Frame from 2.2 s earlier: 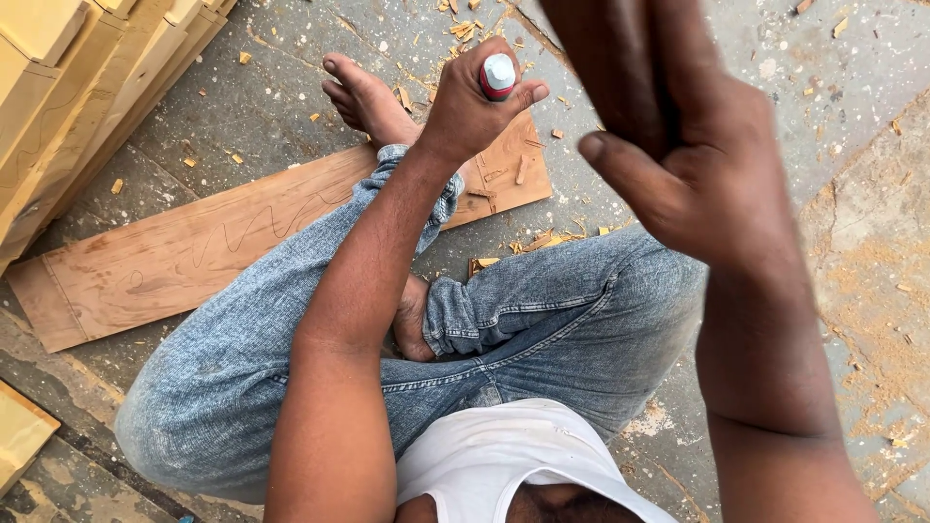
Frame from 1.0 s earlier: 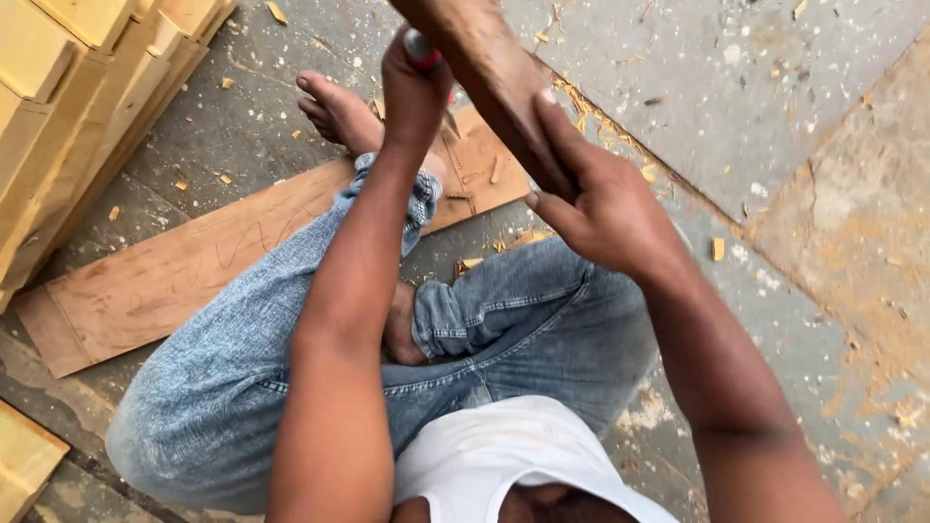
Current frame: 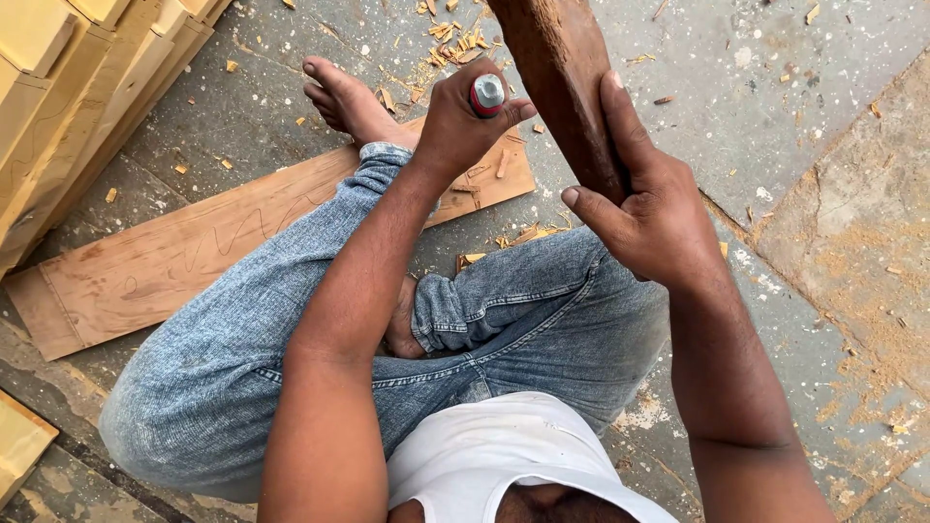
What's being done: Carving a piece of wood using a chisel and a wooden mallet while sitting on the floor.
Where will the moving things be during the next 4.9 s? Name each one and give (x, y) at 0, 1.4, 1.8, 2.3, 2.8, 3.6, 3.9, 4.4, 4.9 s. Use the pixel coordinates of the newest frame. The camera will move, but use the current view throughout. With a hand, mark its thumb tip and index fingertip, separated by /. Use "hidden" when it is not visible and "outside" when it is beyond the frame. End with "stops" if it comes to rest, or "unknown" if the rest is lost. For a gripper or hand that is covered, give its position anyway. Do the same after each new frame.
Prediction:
chisel with red and blue handle: (487, 97) (489, 101) (497, 118) (489, 117) (486, 124) (477, 131) (491, 126) (489, 135) (495, 138)
dark wooden club mallet: (559, 73) (551, 67) (562, 80) (641, 81) (662, 89) (570, 100) (578, 101) (587, 105) (591, 105)
left hand: (534, 109)/(498, 103) (521, 103)/(498, 100) (541, 127)/(505, 124) (536, 128)/(504, 125) (529, 129)/(497, 129) (532, 126)/(502, 128) (542, 135)/(506, 133) (540, 144)/(507, 141) (542, 148)/(507, 143)
right hand: (572, 198)/(618, 74) (564, 203)/(607, 82) (575, 212)/(619, 89) (617, 196)/(732, 45) (586, 202)/(623, 80) (587, 232)/(635, 117) (588, 234)/(639, 120) stops

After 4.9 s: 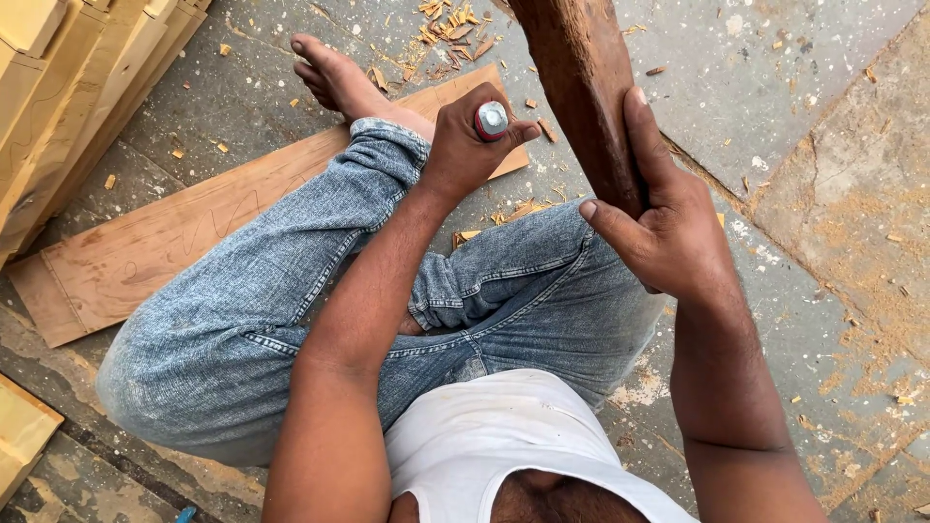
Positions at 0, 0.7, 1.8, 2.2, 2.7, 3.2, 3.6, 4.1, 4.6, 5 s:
chisel with red and blue handle: (491, 122) hidden (498, 130) (498, 134) (499, 136) (496, 139) (453, 108) (514, 138) (561, 138) (556, 151)
dark wooden club mallet: (584, 80) (459, 57) (569, 81) (579, 83) (593, 81) (544, 63) (611, 59) (705, 92) (719, 122) (719, 122)
long reddish wooden plank: (262, 195) (262, 195) (262, 195) (262, 195) (262, 195) (262, 195) (262, 195) (262, 195) (372, 187) (366, 193)
left hand: (538, 131)/(503, 128) (515, 122)/(503, 115) (546, 136)/(510, 136) (546, 139)/(510, 139) (544, 141)/(508, 144) (531, 146)/(512, 141) (491, 97)/(479, 100) (578, 139)/(541, 122) (469, 192)/(444, 133) (437, 192)/(432, 138)
right hand: (587, 209)/(639, 90) (555, 188)/(553, 75) (592, 212)/(636, 88) (595, 212)/(644, 84) (607, 212)/(673, 65) (575, 217)/(601, 103) (624, 189)/(658, 88) (698, 162)/(721, 135) (532, 149)/(545, 133) (535, 153)/(549, 136)

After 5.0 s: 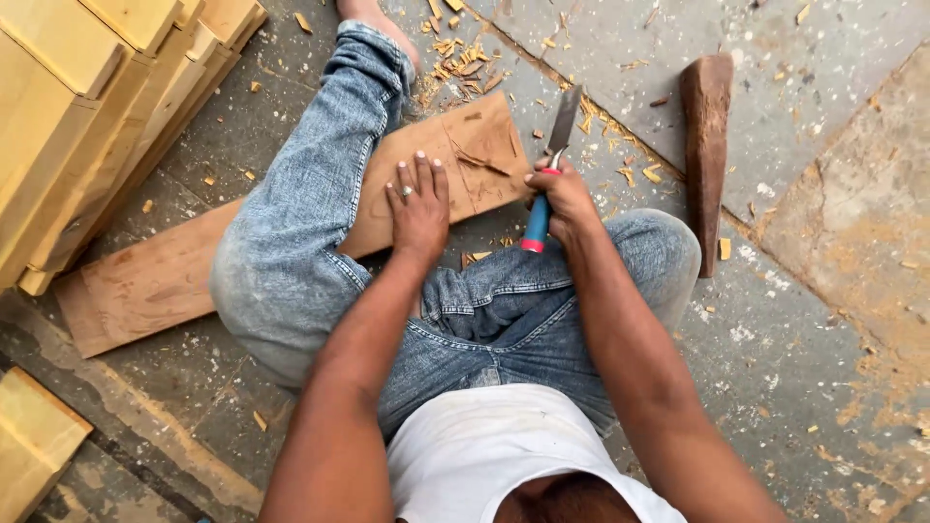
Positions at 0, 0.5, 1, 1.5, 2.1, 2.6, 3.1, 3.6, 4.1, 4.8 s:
chisel with red and blue handle: (549, 173) (520, 218) (540, 266) (539, 265) (525, 278) (520, 273) (503, 233) (533, 288) (523, 280) (526, 274)
long reddish wooden plank: (371, 211) (240, 232) (244, 243) (251, 246) (252, 238) (251, 240) (247, 247) (255, 256) (261, 255) (271, 261)
left hand: (438, 212)/(433, 161) (433, 215)/(434, 163) (434, 153)/(419, 133) (438, 155)/(425, 137) (435, 153)/(424, 135) (434, 152)/(423, 134) (435, 157)/(426, 140) (440, 165)/(432, 153) stops
right hand: (530, 175)/(543, 159) (519, 245)/(530, 204) (553, 296)/(556, 265) (551, 297)/(552, 270) (535, 308)/(541, 280) (520, 307)/(528, 280) (506, 266)/(514, 239) (543, 321)/(548, 292) (531, 316)/(537, 289) (529, 305)/(534, 281)

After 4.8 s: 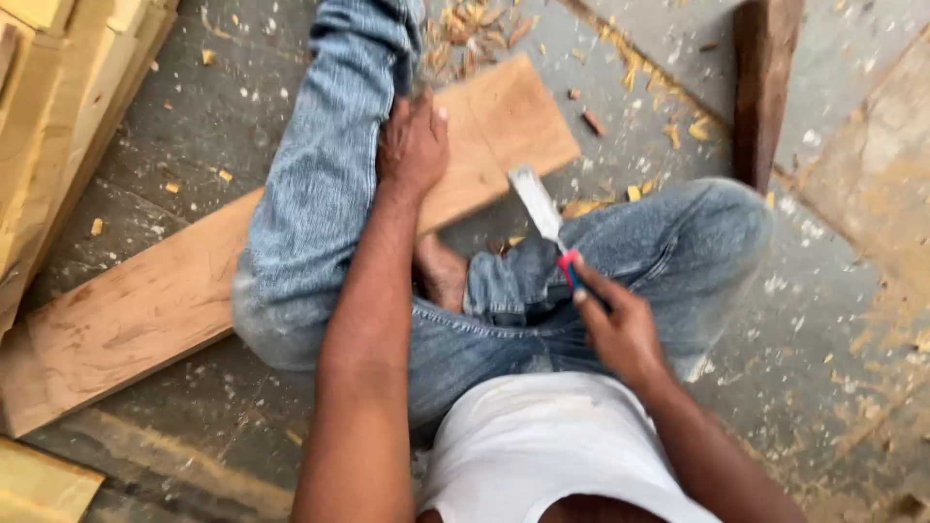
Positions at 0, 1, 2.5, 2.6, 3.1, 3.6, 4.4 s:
chisel with red and blue handle: (565, 254) (560, 235) (561, 233) (540, 197) (546, 205) (516, 152) (538, 168)
long reddish wooden plank: (235, 259) (226, 252) (220, 244) (218, 243) (213, 243) (196, 233) (199, 249)
left hand: (434, 104)/(417, 80) (427, 91)/(414, 71) (424, 83)/(407, 58) (424, 85)/(408, 60) (415, 74)/(399, 51) (414, 73)/(398, 48) (408, 71)/(386, 43)
right hand: (574, 293)/(573, 260) (576, 280)/(572, 247) (567, 257)/(566, 226) (557, 243)/(556, 211) (560, 245)/(558, 212) (540, 210)/(539, 184) (537, 211)/(546, 165)

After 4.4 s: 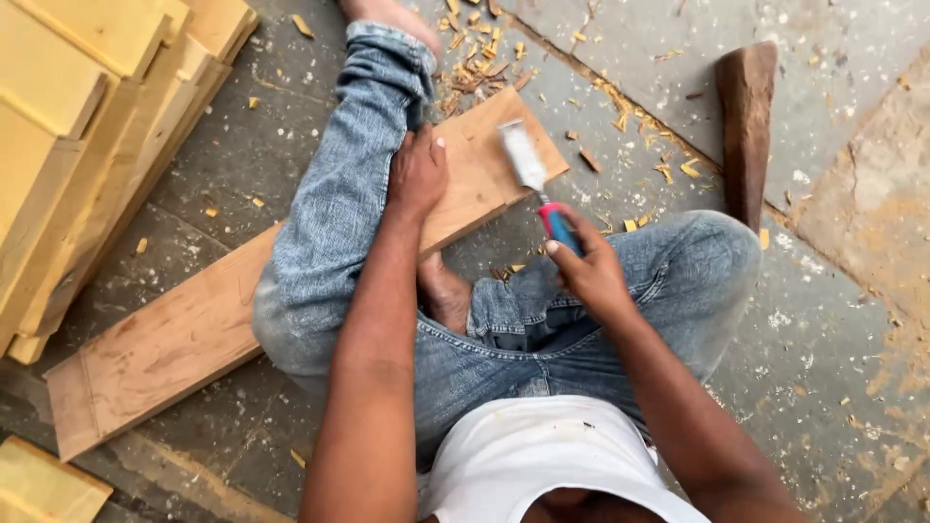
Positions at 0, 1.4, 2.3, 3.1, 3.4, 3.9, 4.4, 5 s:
chisel with red and blue handle: (546, 208) (658, 286) (595, 249) hidden hidden hidden hidden hidden
long reddish wooden plank: (254, 279) (257, 377) (271, 506) stops
left hand: (437, 136)/(420, 116) (494, 226)/(473, 165) (653, 310)/(624, 265) (585, 241)/(611, 170) (570, 232)/(590, 169) (591, 249)/(610, 180) (536, 190)/(546, 137) (573, 229)/(581, 195)
right hand: (546, 245)/(554, 206) (667, 320)/(671, 271) (789, 240)/(754, 209) (520, 398)/(523, 324) (487, 264)/(506, 247) (508, 322)/(508, 283) (515, 282)/(513, 239) (526, 270)/(519, 233)

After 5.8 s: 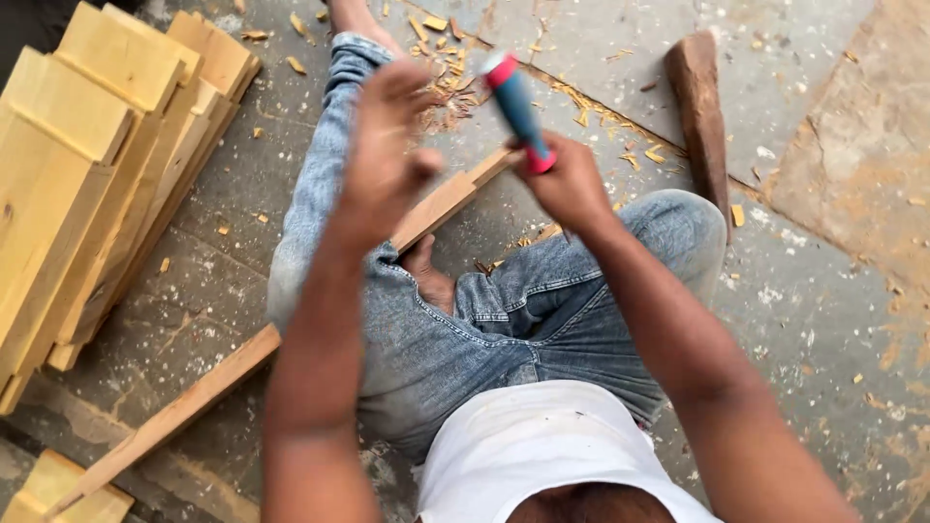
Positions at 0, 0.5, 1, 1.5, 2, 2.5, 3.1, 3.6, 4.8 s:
chisel with red and blue handle: (532, 142) (539, 141) (565, 162) (618, 144) (587, 147) (589, 147) (585, 149) (625, 147) (550, 232)
long reddish wooden plank: (264, 343) (269, 344) (264, 295) (258, 269) (347, 212) (345, 199) (345, 212) (380, 229) (291, 271)
left hand: (431, 156)/(408, 79) (277, 362)/(274, 336) (267, 322)/(262, 302) (303, 297)/(277, 283) (312, 276)/(290, 258) (298, 283)/(280, 262) (294, 279)/(280, 260) (299, 297)/(288, 281) (454, 177)/(436, 158)
right hand: (510, 168)/(515, 138) (513, 155)/(520, 146) (537, 183)/(544, 172) (597, 146)/(597, 153) (571, 147)/(565, 150) (575, 147)/(567, 150) (575, 147)/(565, 154) (611, 157)/(602, 151) (564, 256)/(560, 225)

